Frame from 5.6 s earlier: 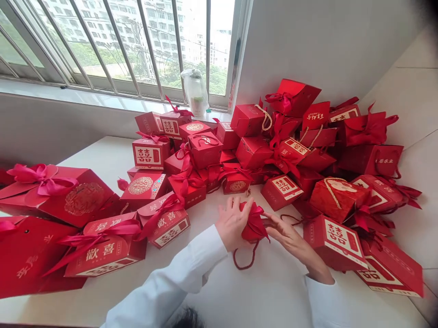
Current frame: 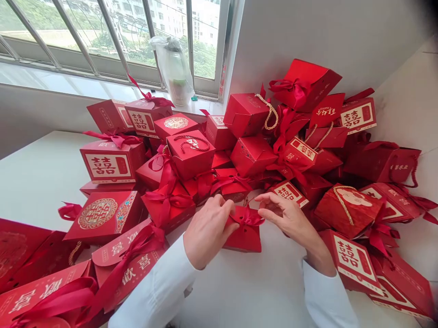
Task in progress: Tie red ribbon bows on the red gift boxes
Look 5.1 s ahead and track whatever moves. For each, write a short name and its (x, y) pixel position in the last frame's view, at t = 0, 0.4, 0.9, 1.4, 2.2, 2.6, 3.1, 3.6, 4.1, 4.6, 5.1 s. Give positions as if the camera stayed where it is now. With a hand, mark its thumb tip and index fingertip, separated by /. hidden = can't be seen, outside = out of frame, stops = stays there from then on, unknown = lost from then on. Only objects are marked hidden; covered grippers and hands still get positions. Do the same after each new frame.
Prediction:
left hand: (235, 221)/(233, 220) (229, 220)/(227, 226) (236, 223)/(231, 225) (232, 217)/(225, 225) (242, 232)/(236, 225) (239, 223)/(237, 228) (238, 221)/(236, 226) (236, 220)/(232, 228) (236, 221)/(234, 228) (253, 293)/(264, 312) (245, 229)/(239, 230)
right hand: (259, 209)/(254, 205) (250, 222)/(250, 225) (247, 225)/(241, 221) (254, 242)/(248, 252) (260, 216)/(253, 210) (254, 211)/(251, 216) (256, 206)/(256, 211) (243, 224)/(240, 234) (342, 235)/(338, 243) (279, 201)/(280, 203) (259, 207)/(248, 205)

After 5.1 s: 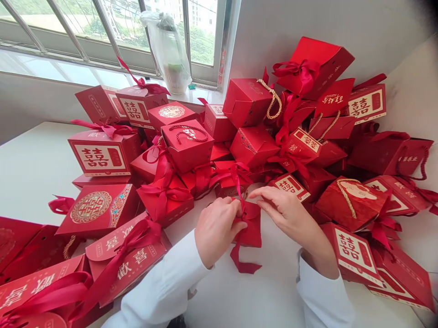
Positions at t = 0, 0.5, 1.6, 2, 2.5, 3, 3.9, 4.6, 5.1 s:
left hand: (244, 223)/(237, 224) (243, 236)/(241, 235) (235, 219)/(233, 211) (234, 219)/(232, 223) (244, 222)/(234, 228) (234, 213)/(233, 220) (230, 226)/(221, 235) (252, 247)/(251, 246) (250, 229)/(256, 225)
right hand: (259, 200)/(247, 198) (249, 207)/(251, 211) (255, 221)/(260, 218) (271, 223)/(286, 227) (258, 226)/(264, 226) (253, 216)/(260, 222) (257, 224)/(263, 229) (255, 224)/(258, 229) (254, 223)/(257, 227)

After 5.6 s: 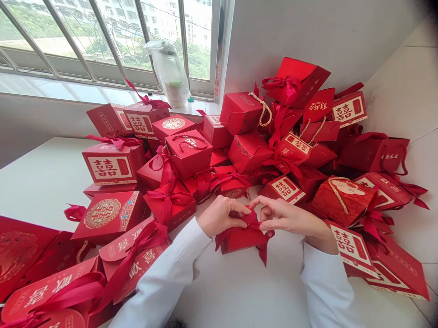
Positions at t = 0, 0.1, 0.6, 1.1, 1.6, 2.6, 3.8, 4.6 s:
left hand: (249, 226)/(250, 221) (250, 226)/(246, 218) (248, 229)/(247, 223) (249, 226)/(248, 208) (247, 221)/(247, 221) (244, 222)/(247, 214) (241, 215)/(243, 212) (240, 219)/(240, 209)
right hand: (258, 226)/(250, 214) (261, 228)/(250, 212) (266, 227)/(253, 210) (249, 202)/(247, 186) (245, 217)/(241, 199) (250, 220)/(243, 215) (247, 218)/(248, 221) (246, 222)/(243, 219)

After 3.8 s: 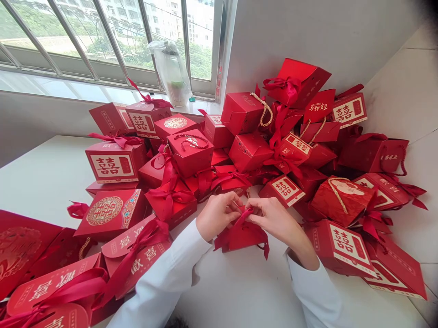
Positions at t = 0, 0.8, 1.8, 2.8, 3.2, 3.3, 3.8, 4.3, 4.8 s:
small red gift box with satin ribbon: (243, 230) (242, 230) (239, 229) (234, 226) stops
left hand: (241, 214)/(243, 210) (240, 218)/(241, 208) (233, 216)/(235, 206) (219, 209)/(224, 205) (221, 208)/(225, 205) (222, 207)/(226, 204) (231, 211)/(230, 210) stops
right hand: (248, 216)/(249, 220) (247, 221)/(243, 218) (248, 215)/(250, 223) (249, 213)/(252, 222) (249, 212)/(251, 220) (249, 212)/(250, 220) (247, 212)/(246, 219) (235, 224)/(227, 221) (237, 203)/(240, 208)

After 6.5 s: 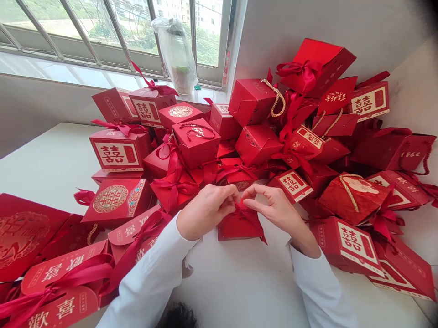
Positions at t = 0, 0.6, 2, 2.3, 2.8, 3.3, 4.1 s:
left hand: (230, 206)/(239, 208) (227, 205)/(234, 207) (234, 206)/(237, 211) (229, 213)/(232, 219) (242, 214)/(239, 204) (227, 211)/(235, 211) (239, 215)/(244, 215)
right hand: (244, 201)/(241, 203) (244, 196)/(241, 189) (249, 199)/(248, 204) (250, 198)/(249, 203) (254, 206)/(248, 207) (253, 207)/(253, 215) (268, 227)/(258, 211)

